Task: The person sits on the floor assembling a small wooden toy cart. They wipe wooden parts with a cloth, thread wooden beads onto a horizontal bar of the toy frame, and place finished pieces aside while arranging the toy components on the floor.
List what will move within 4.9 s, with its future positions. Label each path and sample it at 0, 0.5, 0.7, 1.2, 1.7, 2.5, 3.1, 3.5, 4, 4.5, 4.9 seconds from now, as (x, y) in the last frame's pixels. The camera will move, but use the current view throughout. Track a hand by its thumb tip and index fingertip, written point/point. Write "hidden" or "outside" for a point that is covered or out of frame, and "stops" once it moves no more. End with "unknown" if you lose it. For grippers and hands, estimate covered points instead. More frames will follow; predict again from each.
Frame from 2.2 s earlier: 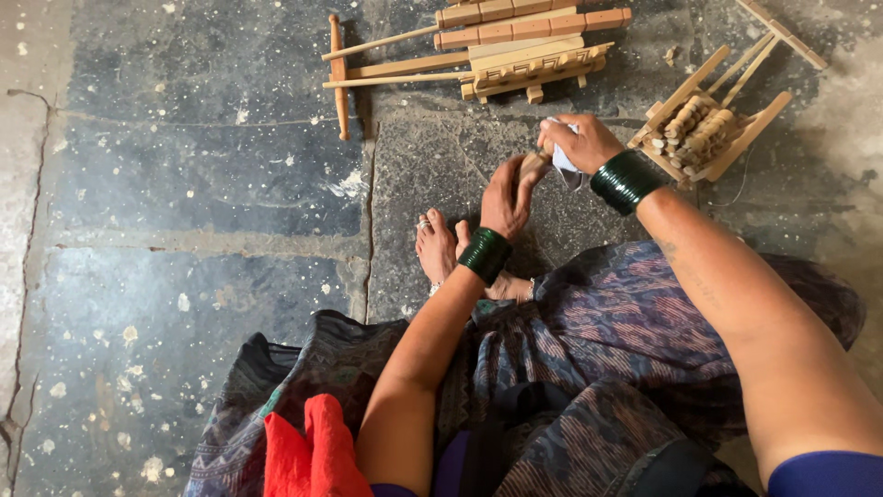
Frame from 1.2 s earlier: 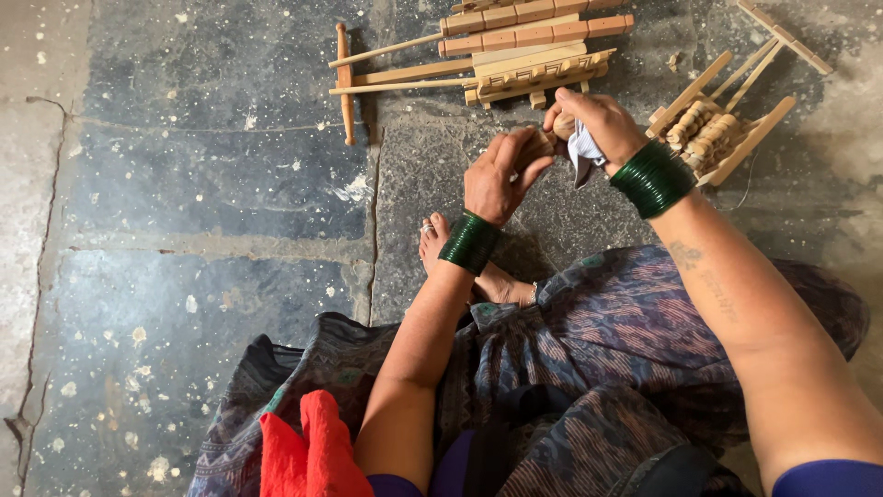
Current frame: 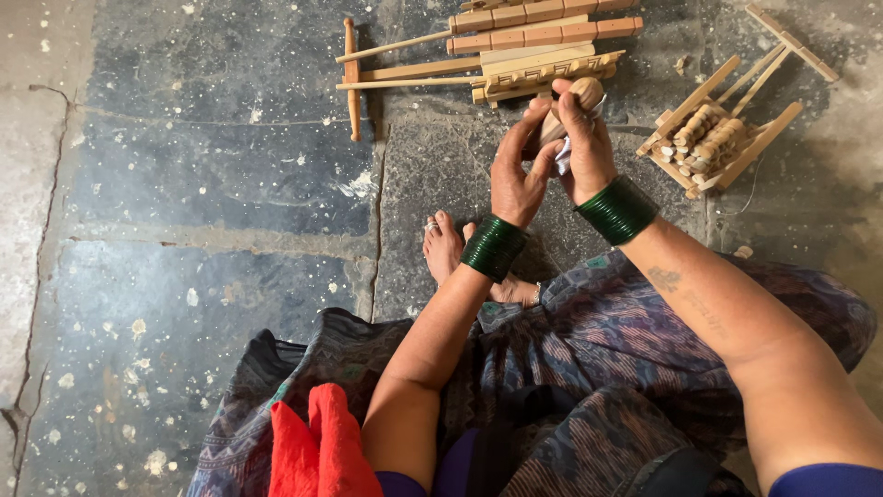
wooden peg figure with round head: (567, 112) (536, 106) (532, 110) (543, 97) (530, 110) (531, 113) (531, 117) (511, 111) (543, 123) (535, 141) (523, 121)
white cloth: (564, 153) (564, 135) (558, 140) (566, 130) (557, 128) (556, 134) (557, 131) (545, 133) (564, 149) (563, 148) (561, 134)
left hand: (557, 145)/(540, 110) (499, 116)/(535, 136) (492, 116)/(524, 132) (509, 122)/(526, 119) (496, 126)/(528, 123) (502, 126)/(520, 116) (525, 131)/(527, 108) (510, 123)/(523, 120) (531, 139)/(552, 130) (557, 158)/(542, 137) (540, 136)/(532, 122)
right hand: (574, 94)/(558, 80) (532, 149)/(518, 101) (525, 155)/(517, 102) (532, 144)/(529, 93) (525, 150)/(521, 102) (520, 145)/(526, 100) (523, 131)/(531, 83) (512, 152)/(526, 86) (549, 182)/(526, 139) (551, 185)/(537, 117) (543, 116)/(532, 96)

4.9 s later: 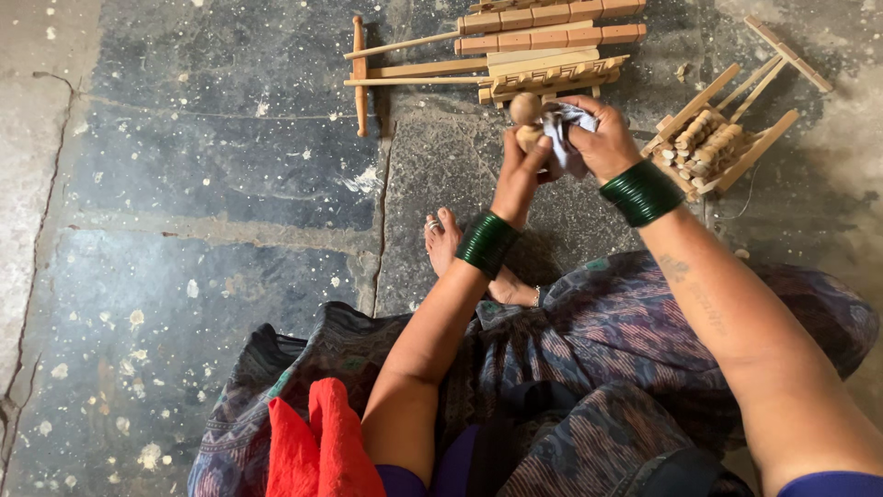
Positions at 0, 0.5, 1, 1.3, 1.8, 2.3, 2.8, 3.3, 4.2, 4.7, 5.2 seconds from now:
wooden peg figure with round head: (527, 123) (543, 124) (555, 121) (554, 125) (553, 145) (580, 154) (591, 159) stops
white cloth: (566, 135) (572, 124) (577, 132) (585, 142) (576, 150) (597, 143) (605, 165) (620, 158) (614, 61) (560, 33) (528, 49)
left hand: (543, 138)/(535, 124) (555, 146)/(534, 117) (533, 139)/(534, 102) (552, 150)/(545, 110) (547, 173)/(538, 147) (571, 261)/(575, 234) (564, 267)/(549, 271) (555, 277)/(534, 280) (562, 288)/(545, 290) (566, 310)/(552, 310) (581, 318)/(569, 322)
right hand: (548, 118)/(538, 97) (567, 111)/(562, 67) (537, 135)/(551, 102) (556, 143)/(545, 104) (536, 161)/(547, 143) (562, 145)/(574, 127) (580, 156)/(592, 125) (594, 144)/(607, 110) (590, 44)/(584, 11) (550, 25)/outside (531, 48)/(506, 8)

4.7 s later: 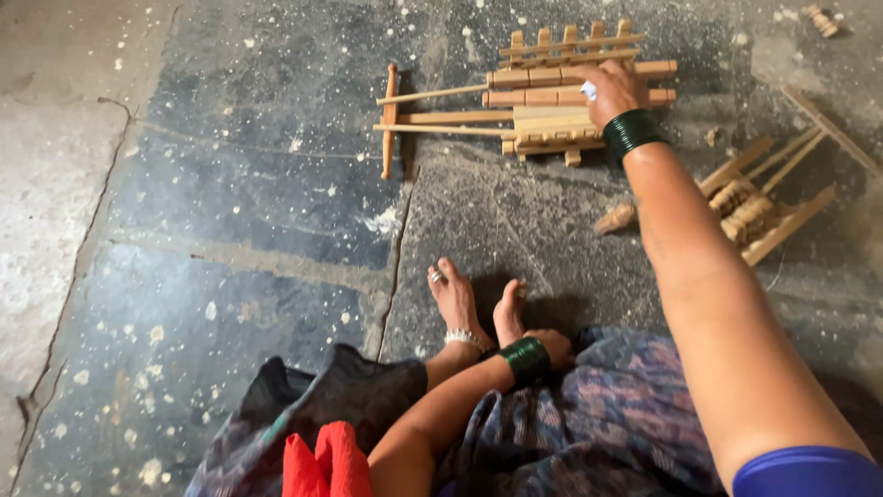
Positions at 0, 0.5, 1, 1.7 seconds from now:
white cloth: (589, 91) (557, 101) (560, 115) (528, 141)
pair of grooved wooden bars: (581, 86) (584, 91) (593, 107) (529, 118)
left hand: (581, 361)/(566, 359) (595, 371)/(584, 373) (601, 369)/(594, 370) (602, 354)/(598, 351)
right hand: (580, 83)/(564, 58) (560, 100)/(538, 61) (563, 116)/(553, 91) (533, 130)/(502, 90)

